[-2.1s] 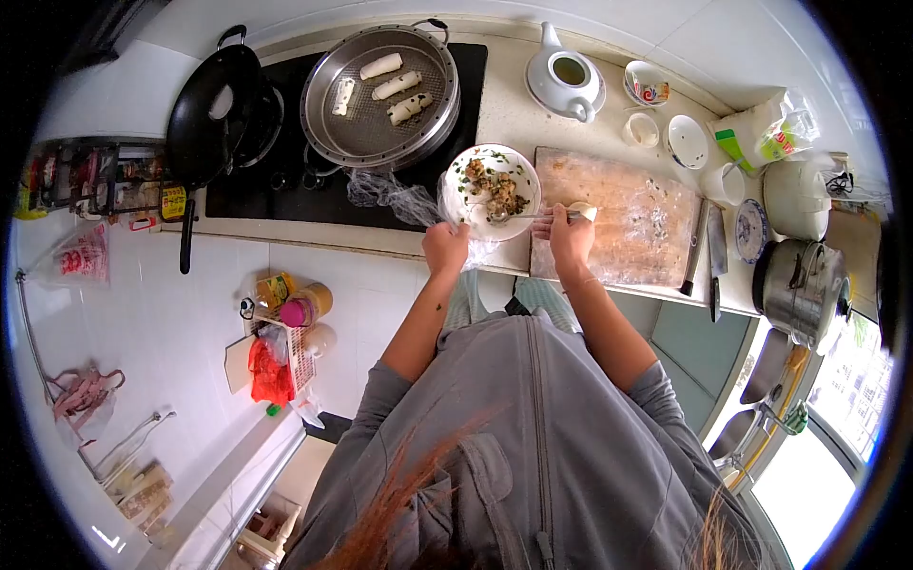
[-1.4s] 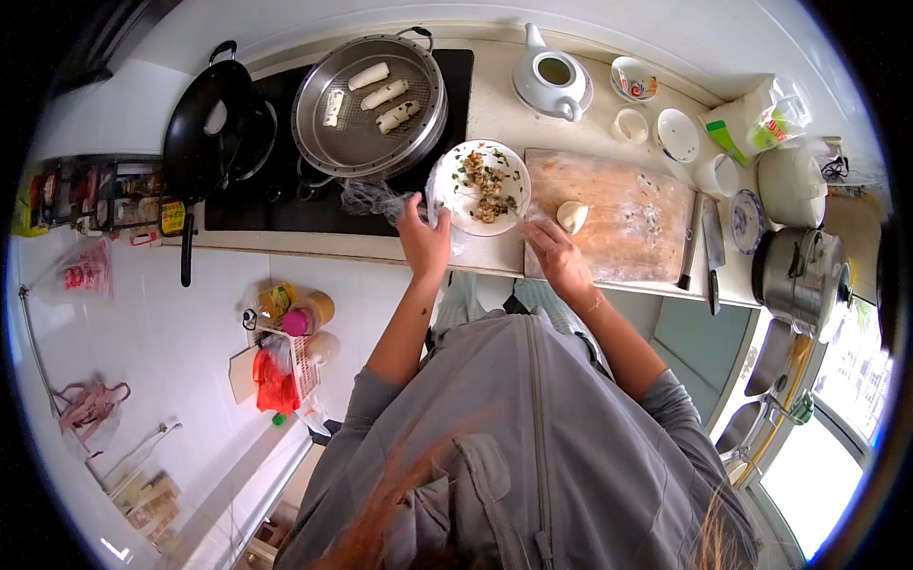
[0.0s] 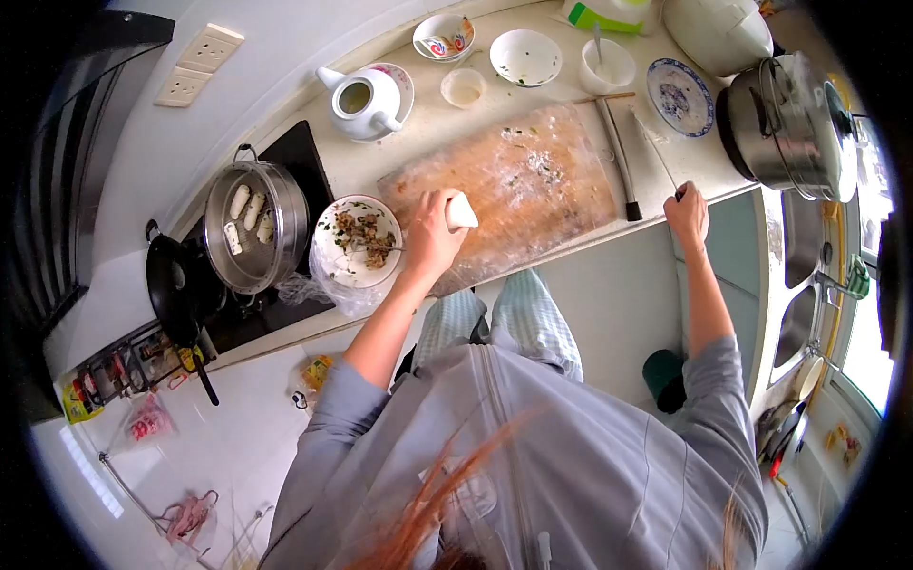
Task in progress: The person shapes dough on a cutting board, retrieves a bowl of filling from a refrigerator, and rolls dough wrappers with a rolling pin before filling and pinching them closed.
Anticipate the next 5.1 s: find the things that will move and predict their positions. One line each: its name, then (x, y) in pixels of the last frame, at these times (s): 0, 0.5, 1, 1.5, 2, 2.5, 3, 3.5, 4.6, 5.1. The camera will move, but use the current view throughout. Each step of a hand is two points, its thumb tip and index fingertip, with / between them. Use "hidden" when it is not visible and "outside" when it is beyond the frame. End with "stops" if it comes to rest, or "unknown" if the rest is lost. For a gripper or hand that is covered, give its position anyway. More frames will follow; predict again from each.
dough piece rolled into a wrapper: (461, 212) (471, 214) (472, 214) (452, 222) (480, 210) (542, 156) (545, 165) (540, 180) (488, 217) (522, 192)
cleaver with black handle: (659, 157) (512, 257) (469, 222) (459, 206) (645, 179) (656, 143) stops
small metal flour spoon: (598, 46) (598, 46) (598, 46) (598, 46) (598, 46) (598, 46) (598, 46) (619, 62) (591, 123) (610, 80)
left hand: (460, 227)/(457, 194) (469, 229)/(459, 205) (468, 233)/(459, 213) (455, 225)/(442, 212) (478, 221)/(487, 202) (555, 189)/(551, 163) (543, 163)/(533, 153) (537, 174)/(536, 168) (492, 209)/(484, 204) (521, 192)/(504, 187)
right hand: (676, 199)/(681, 194) (511, 256)/(534, 271) (494, 260)/(517, 276) (477, 236)/(498, 254) (653, 210)/(670, 223) (672, 181)/(683, 180) (611, 48)/(621, 30) (630, 62)/(628, 57) (609, 121)/(605, 119) (617, 78)/(633, 74)

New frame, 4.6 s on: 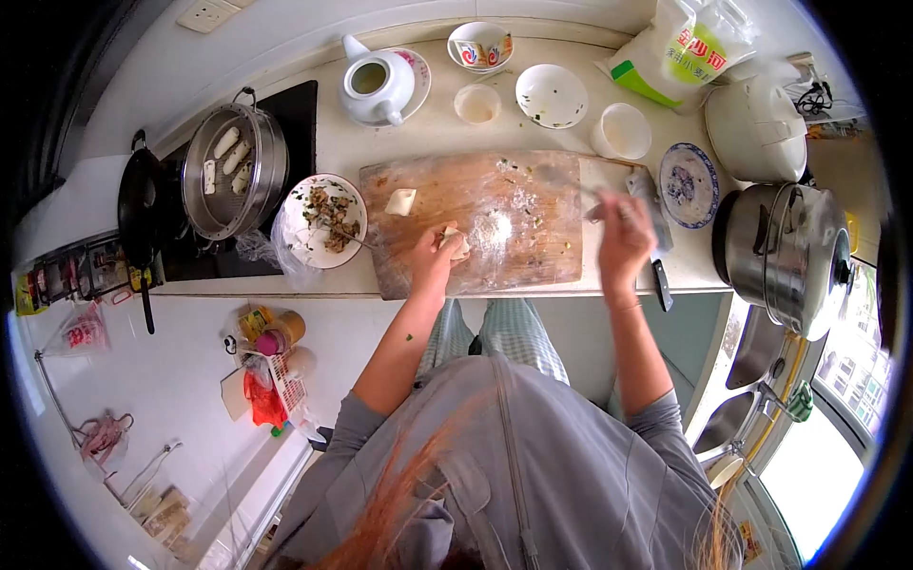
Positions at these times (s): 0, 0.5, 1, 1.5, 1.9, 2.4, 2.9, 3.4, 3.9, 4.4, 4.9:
dough piece rolled into a wrapper: (455, 242) (496, 228) (454, 241) (481, 236) (490, 237) (494, 245) (484, 259) (484, 259) (474, 241) (494, 253) (494, 253)
steel rolling pin with black end: (634, 247) (634, 247) (634, 247) (634, 247) (632, 235) (598, 230) (503, 262) (496, 267) (509, 278) (509, 271) (507, 253)
small metal flour spoon: (588, 191) (626, 149) (641, 136) stops
left hand: (461, 235)/(456, 226) (495, 227)/(480, 217) (457, 240)/(447, 227) (477, 227)/(483, 223) (491, 230)/(496, 227) (491, 238)/(483, 231) (479, 258)/(473, 220) (481, 269)/(473, 227) (480, 234)/(477, 228) (469, 254)/(469, 225) (494, 236)/(489, 196)
right hand: (607, 197)/(604, 192) (633, 151)/(651, 151) (486, 250)/(494, 211) (639, 261)/(654, 250) (626, 245)/(641, 242) (597, 263)/(609, 261) (506, 269)/(505, 238) (507, 264)/(524, 229) (540, 285)/(527, 267) (517, 270)/(526, 244) (516, 245)/(543, 215)

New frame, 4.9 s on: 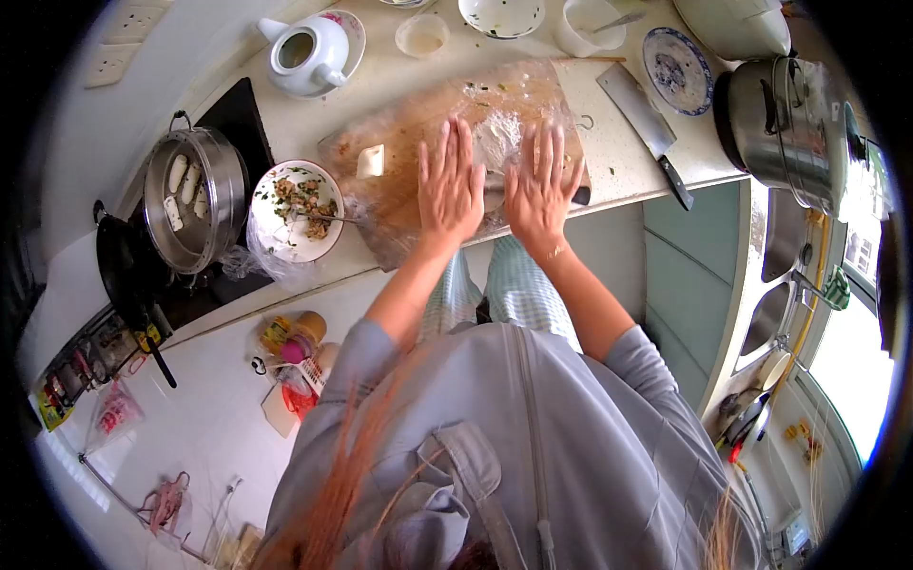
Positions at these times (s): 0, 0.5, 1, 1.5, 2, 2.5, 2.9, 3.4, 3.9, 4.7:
dough piece rolled into a wrapper: (492, 182) (490, 194) (477, 195) (477, 200) (490, 197) (484, 193) (488, 193) (492, 194) (480, 189) (473, 192)
steel rolling pin with black end: (502, 182) (510, 223) (538, 179) (501, 189) (511, 177) (503, 194) (514, 176) (514, 170) (511, 161) (496, 171)
left hand: (482, 168)/(463, 125) (484, 189)/(478, 167) (473, 193)/(460, 192) (474, 203)/(465, 188) (481, 196)/(465, 190) (488, 197)/(466, 201) (489, 204)/(459, 181) (480, 190)/(465, 192) (475, 200)/(472, 200) (471, 200)/(439, 181)
right hand: (510, 171)/(530, 130) (533, 226)/(516, 203) (539, 194)/(547, 165) (496, 192)/(495, 158) (510, 188)/(516, 158) (507, 211)/(505, 174) (519, 174)/(524, 140) (528, 192)/(527, 165) (529, 191)/(525, 156) (504, 185)/(509, 161)

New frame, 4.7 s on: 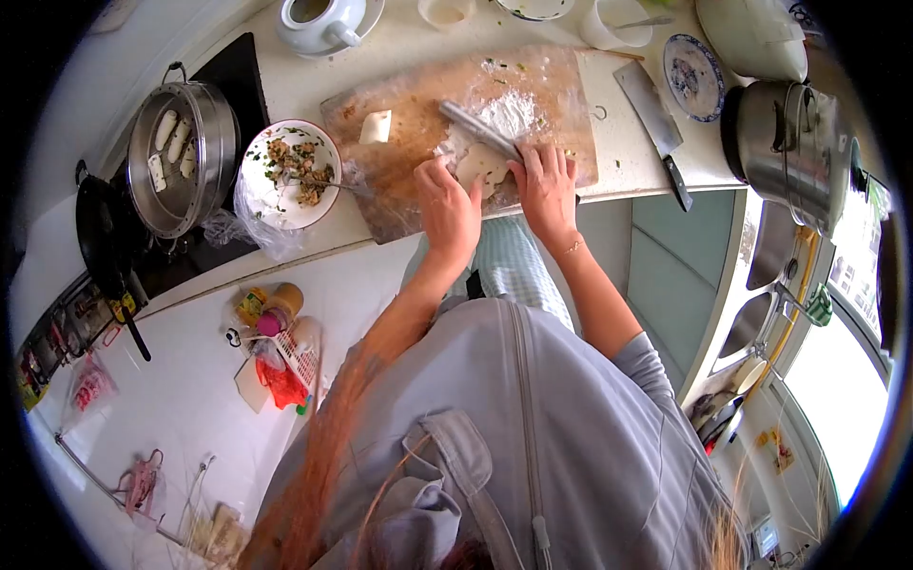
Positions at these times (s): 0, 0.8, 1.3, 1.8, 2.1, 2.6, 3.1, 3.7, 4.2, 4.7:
dough piece rolled into a wrapper: (482, 168) (483, 169) (491, 169) (490, 159) (490, 165) (501, 167) (519, 174) (498, 172) stops
steel rolling pin with black end: (508, 150) (503, 162) (517, 148) (532, 152) (522, 170) (532, 158) (569, 143) (517, 160) (532, 142) (522, 156)
left hand: (478, 176)/(448, 154) (477, 181)/(462, 179) (467, 163)/(455, 124) (496, 192)/(500, 180) (511, 193)/(513, 185) (503, 171)/(483, 150) (519, 170)/(506, 160) (486, 164)/(473, 168) (490, 169)/(481, 171) (488, 171)/(488, 186)
right hand: (513, 164)/(521, 141) (518, 185)/(504, 149) (513, 161)/(518, 129) (543, 179)/(549, 145) (531, 197)/(538, 164) (535, 176)/(553, 148) (572, 165)/(583, 151) (530, 190)/(525, 148) (536, 159)/(545, 131) (533, 175)/(531, 143)

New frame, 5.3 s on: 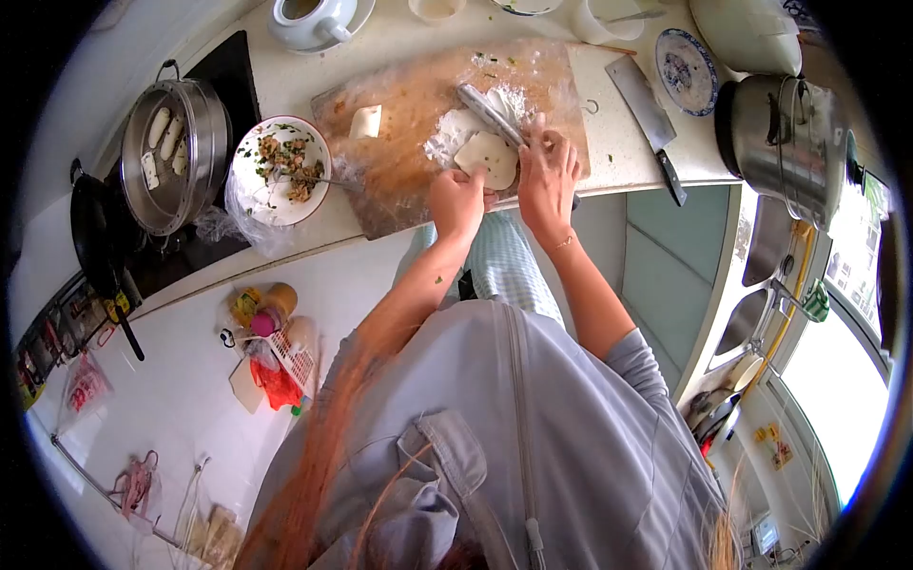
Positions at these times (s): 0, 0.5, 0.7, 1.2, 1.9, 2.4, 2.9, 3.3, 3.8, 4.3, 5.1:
dough piece rolled into a wrapper: (486, 160) (506, 159) (489, 169) (485, 172) (486, 160) (485, 161) (485, 161) (485, 161) (481, 153) (493, 157) (473, 149)
steel rolling pin with black end: (518, 140) (550, 129) (553, 135) (509, 166) (520, 135) (508, 141) (505, 137) (486, 119) (511, 88) (542, 111) (473, 106)
left hand: (481, 164)/(480, 181) (495, 154)/(488, 154) (492, 156)/(491, 142) (454, 161)/(466, 136) (460, 163)/(435, 153) (474, 158)/(437, 158) (440, 171)/(410, 148) (458, 178)/(438, 142) (473, 154)/(446, 162) (469, 138)/(454, 124) (445, 178)/(423, 142)
right hand: (524, 151)/(536, 122) (553, 146)/(561, 128) (553, 154)/(562, 133) (517, 183)/(505, 152) (519, 153)/(517, 128) (511, 151)/(498, 117) (519, 149)/(483, 132) (496, 128)/(464, 118) (517, 101)/(505, 73) (549, 126)/(530, 95) (492, 104)/(445, 112)

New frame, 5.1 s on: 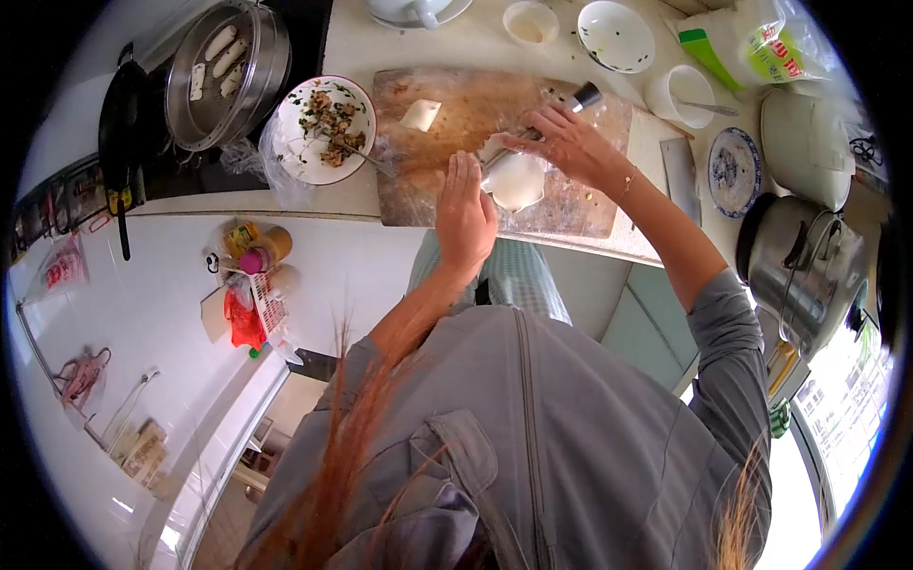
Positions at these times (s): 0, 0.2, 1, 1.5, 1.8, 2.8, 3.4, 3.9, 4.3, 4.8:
dough piece rolled into a wrapper: (515, 180) (515, 180) (536, 182) (523, 164) (523, 164) (523, 164) (520, 167) (526, 158) (416, 197) (224, 207)
steel rolling pin with black end: (528, 138) (557, 113) (619, 189) (551, 172) (560, 178) (552, 138) (578, 159) (584, 160) (574, 152) (574, 152)
left hand: (477, 194)/(469, 155) (462, 178)/(442, 153) (525, 170)/(514, 151) (496, 202)/(507, 158) (506, 233)/(511, 187) (516, 201)/(522, 185) (515, 174)/(496, 155) (522, 162)/(507, 149) (400, 186)/(410, 157) (233, 200)/(246, 182)
right hand: (546, 142)/(500, 134) (569, 127)/(536, 102) (624, 200)/(625, 175) (545, 190)/(530, 159) (553, 202)/(530, 177) (566, 166)/(539, 152) (570, 186)/(554, 173) (573, 187)/(561, 166) (439, 162)/(440, 146) (359, 159)/(368, 137)

